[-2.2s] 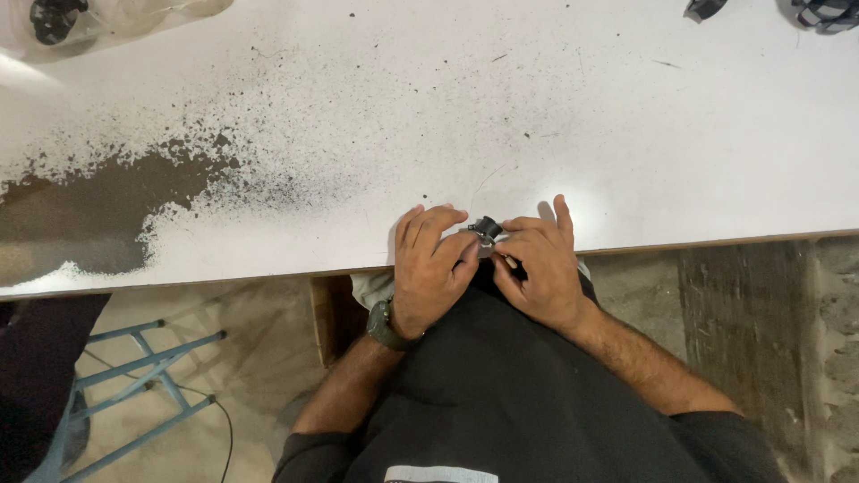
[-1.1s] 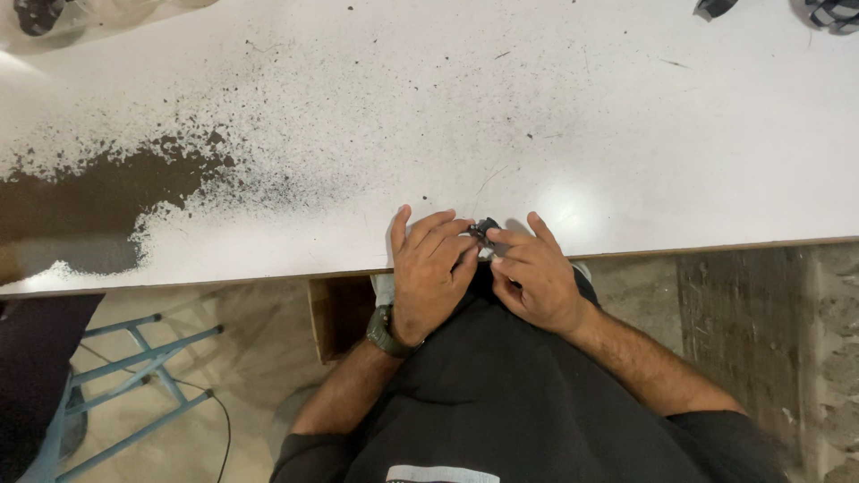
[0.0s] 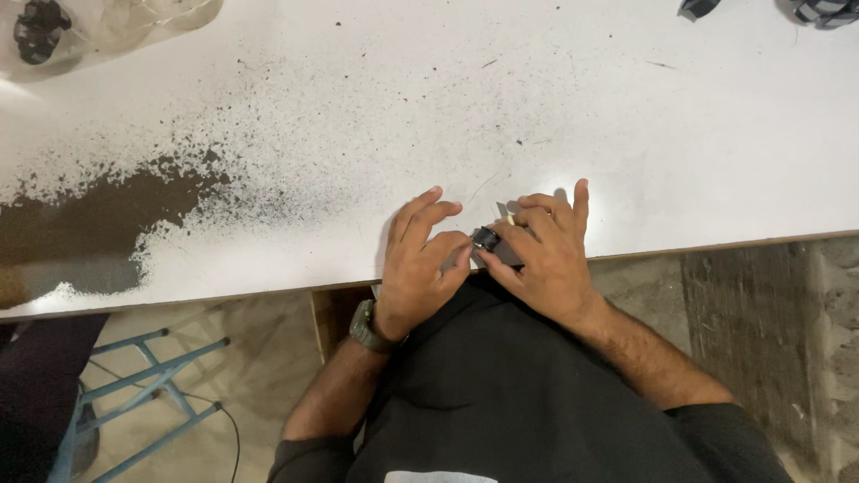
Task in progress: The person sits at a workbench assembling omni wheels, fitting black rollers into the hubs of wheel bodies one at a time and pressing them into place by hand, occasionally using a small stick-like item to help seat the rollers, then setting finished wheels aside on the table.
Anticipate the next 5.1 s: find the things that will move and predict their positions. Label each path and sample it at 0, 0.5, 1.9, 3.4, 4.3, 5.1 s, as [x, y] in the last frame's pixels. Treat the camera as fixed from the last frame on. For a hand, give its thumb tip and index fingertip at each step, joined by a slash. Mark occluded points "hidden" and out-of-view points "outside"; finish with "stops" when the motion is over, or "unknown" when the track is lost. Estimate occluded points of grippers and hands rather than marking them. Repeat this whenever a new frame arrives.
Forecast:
small black roller: [485, 240] [484, 241] [487, 245] [678, 20] stops
small black roller: hidden hidden [163, 154] [471, 244] stops
small blade tool with taped handle: [509, 216] [507, 216] [507, 276] [502, 214] [502, 272] [504, 274]
left hand: [465, 248]/[464, 242] [464, 250]/[463, 244] [468, 256]/[463, 254] [454, 241]/[459, 205] [469, 257]/[466, 247] [468, 253]/[465, 247]
right hand: [484, 255]/[496, 229] [483, 256]/[496, 230] [492, 269]/[494, 261] [482, 258]/[489, 227] [492, 267]/[493, 261] [489, 265]/[492, 259]

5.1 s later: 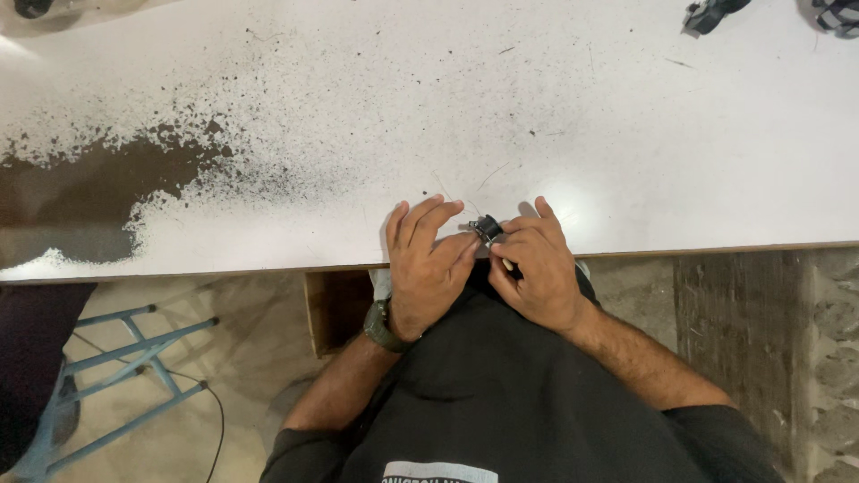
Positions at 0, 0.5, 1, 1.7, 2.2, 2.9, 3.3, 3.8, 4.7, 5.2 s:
small black roller: [486, 229] [480, 233] [480, 228] [484, 231] [482, 236] [489, 240] [578, 131] [661, 42] stops
small black roller: hidden hidden hidden hidden [258, 53] [258, 53] [258, 53] [395, 146] [470, 234] [463, 241]
small blade tool with taped handle: [509, 266] [504, 271] [519, 217] [511, 211] [505, 213] [508, 271] [594, 178] [501, 213] [520, 216] [500, 267]
left hand: [473, 242]/[471, 236] [470, 244]/[469, 240] [465, 247]/[453, 213] [469, 242]/[466, 237] [460, 240]/[454, 239] [475, 247]/[466, 245] [351, 134]/[319, 100] [406, 159]/[405, 141] [464, 250]/[461, 244] [459, 255]/[456, 252]
right hand: [493, 256]/[497, 249] [492, 256]/[492, 256] [505, 248]/[505, 228] [485, 249]/[497, 225] [487, 254]/[494, 225] [492, 262]/[494, 256] [592, 185]/[605, 176] [516, 236]/[497, 229] [493, 251]/[505, 225] [486, 266]/[486, 256]

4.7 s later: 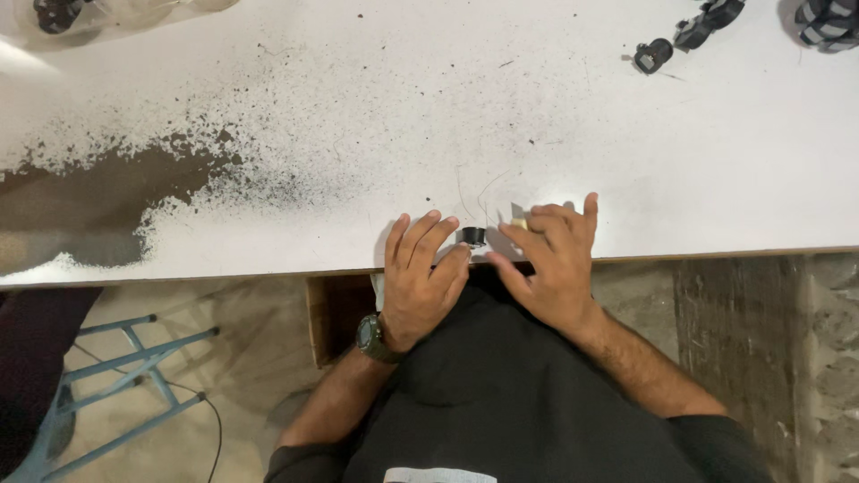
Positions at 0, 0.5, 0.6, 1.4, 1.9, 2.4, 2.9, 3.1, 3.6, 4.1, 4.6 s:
small blade tool with taped handle: [519, 221] [501, 272] [497, 274] [493, 276] [497, 257] [501, 238] [505, 220] [495, 219] [497, 223] [504, 249] [505, 277]
left hand: [465, 255]/[463, 249] [461, 259]/[458, 257] [459, 261]/[456, 258] [457, 257]/[454, 255] [456, 260]/[453, 254] [452, 261]/[453, 254] [460, 242]/[457, 231] [459, 246]/[459, 239] [468, 252]/[468, 244] [464, 249]/[456, 247] [465, 253]/[458, 251]
right hand: [494, 256]/[505, 230] [487, 270]/[487, 260] [481, 272]/[483, 262] [477, 271]/[481, 264] [477, 272]/[480, 273] [475, 276]/[473, 272] [477, 273]/[489, 234] [478, 258]/[483, 231] [481, 262]/[485, 232] [499, 260]/[495, 255] [490, 268]/[490, 262]

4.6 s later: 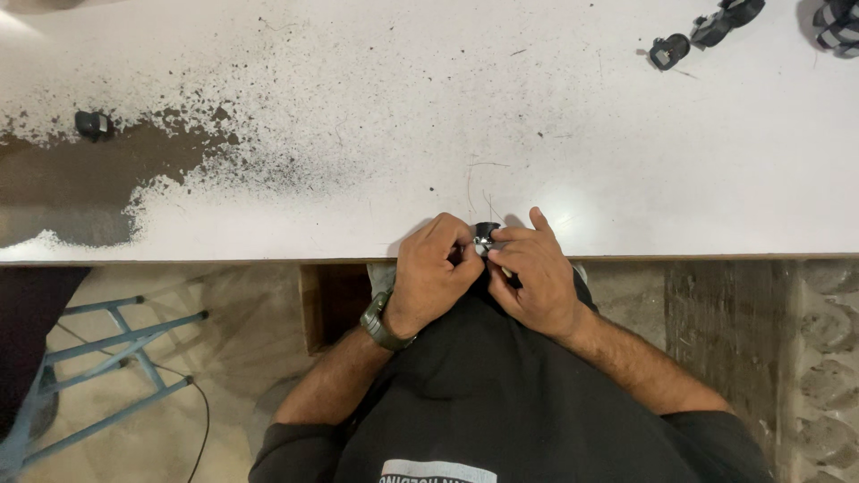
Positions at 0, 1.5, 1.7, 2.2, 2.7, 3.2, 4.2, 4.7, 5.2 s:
small black roller: [486, 237] [746, 38] stops
small black roller: [93, 125] [462, 213] [485, 221] [485, 223] [487, 216] [509, 204] [518, 215] stops
small blade tool with taped handle: [507, 271] [504, 199] [508, 198] [501, 194] [522, 182] [593, 189] [527, 186] [538, 197] [552, 222]
left hand: [468, 245]/[461, 243] [487, 214]/[469, 206] [486, 210]/[485, 192] [472, 237]/[477, 176] [471, 242]/[467, 215] [494, 235]/[479, 193] [498, 232]/[517, 192] [496, 228]/[501, 213] [505, 237]/[495, 220]
right hand: [492, 261]/[493, 256] [479, 254]/[491, 216] [487, 243]/[497, 211] [483, 240]/[490, 209] [491, 233]/[503, 197] [596, 202]/[602, 191] [518, 232]/[524, 196] [511, 231]/[530, 210] [537, 237]/[544, 226]

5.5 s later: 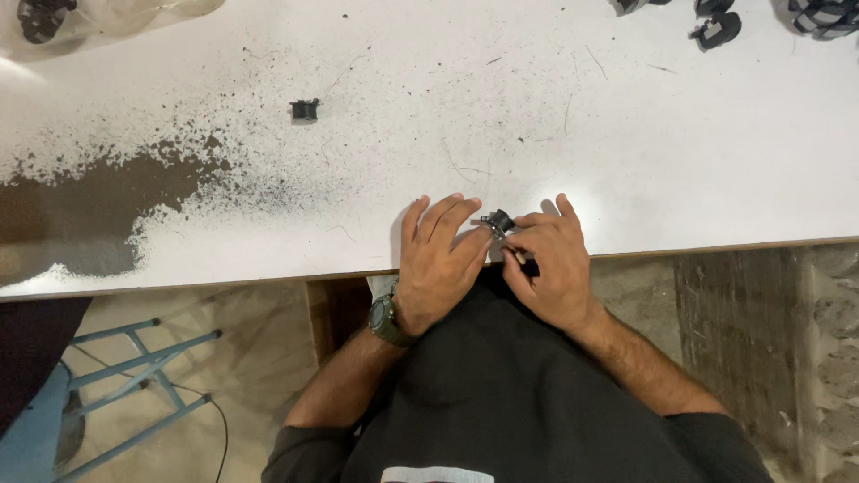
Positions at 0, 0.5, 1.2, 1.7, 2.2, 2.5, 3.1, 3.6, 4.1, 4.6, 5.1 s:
small black roller: [498, 223] [498, 224] [493, 224] [499, 221] [494, 226] [492, 223] [492, 226] [491, 227] [487, 228] [496, 230] [522, 190]
small blade tool with taped handle: [518, 256] [516, 257] [514, 265] [526, 221] [512, 205] [514, 203] [513, 204] [510, 205] [508, 205] [513, 264] [537, 213]
left hand: [484, 243]/[484, 233] [490, 243]/[489, 237] [482, 239]/[479, 233] [477, 237]/[496, 197] [476, 232]/[478, 222] [469, 236]/[472, 230] [471, 242]/[475, 231] [471, 250]/[473, 236] [467, 236]/[460, 235] [478, 241]/[471, 240] [469, 219]/[463, 211]
right hand: [508, 249]/[512, 240] [505, 250]/[509, 241] [501, 251]/[503, 249] [518, 238]/[511, 226] [491, 243]/[500, 215] [489, 241]/[502, 216] [491, 244]/[503, 218] [490, 246]/[502, 218] [490, 249]/[498, 219] [501, 257]/[502, 247] [533, 210]/[536, 199]

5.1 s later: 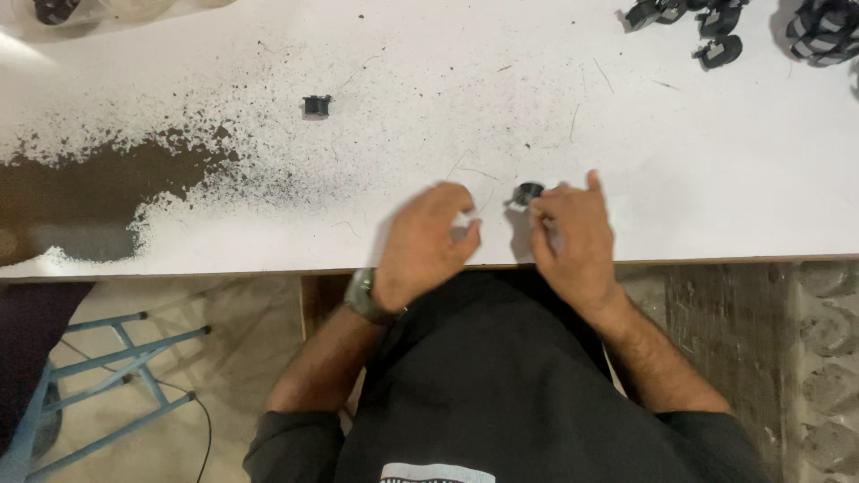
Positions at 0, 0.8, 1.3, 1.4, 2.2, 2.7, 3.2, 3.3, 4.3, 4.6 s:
small black roller: [528, 195] [631, 105] stops
small black roller: [317, 105] [496, 219] [495, 222] [493, 222] [493, 223] [489, 222] [487, 223] [486, 222] [488, 225] [488, 230]
small blade tool with taped handle: [542, 217] [520, 200] [521, 206] [521, 204] [512, 258] [513, 265] [508, 263] [507, 265] [511, 206] [506, 207]
left hand: [475, 221]/[469, 213] [489, 254]/[487, 231] [482, 235]/[485, 223] [480, 239]/[481, 229] [484, 242]/[482, 239] [475, 238]/[474, 234] [475, 239]/[475, 229] [474, 240]/[475, 230] [467, 233]/[467, 227] [479, 237]/[477, 228]
right hand: [538, 214]/[542, 204] [504, 252]/[505, 206] [497, 244]/[509, 216] [500, 246]/[512, 216] [500, 250]/[502, 243] [496, 255]/[501, 248] [497, 252]/[498, 248] [495, 251]/[494, 246] [490, 245]/[502, 219] [488, 252]/[499, 219]

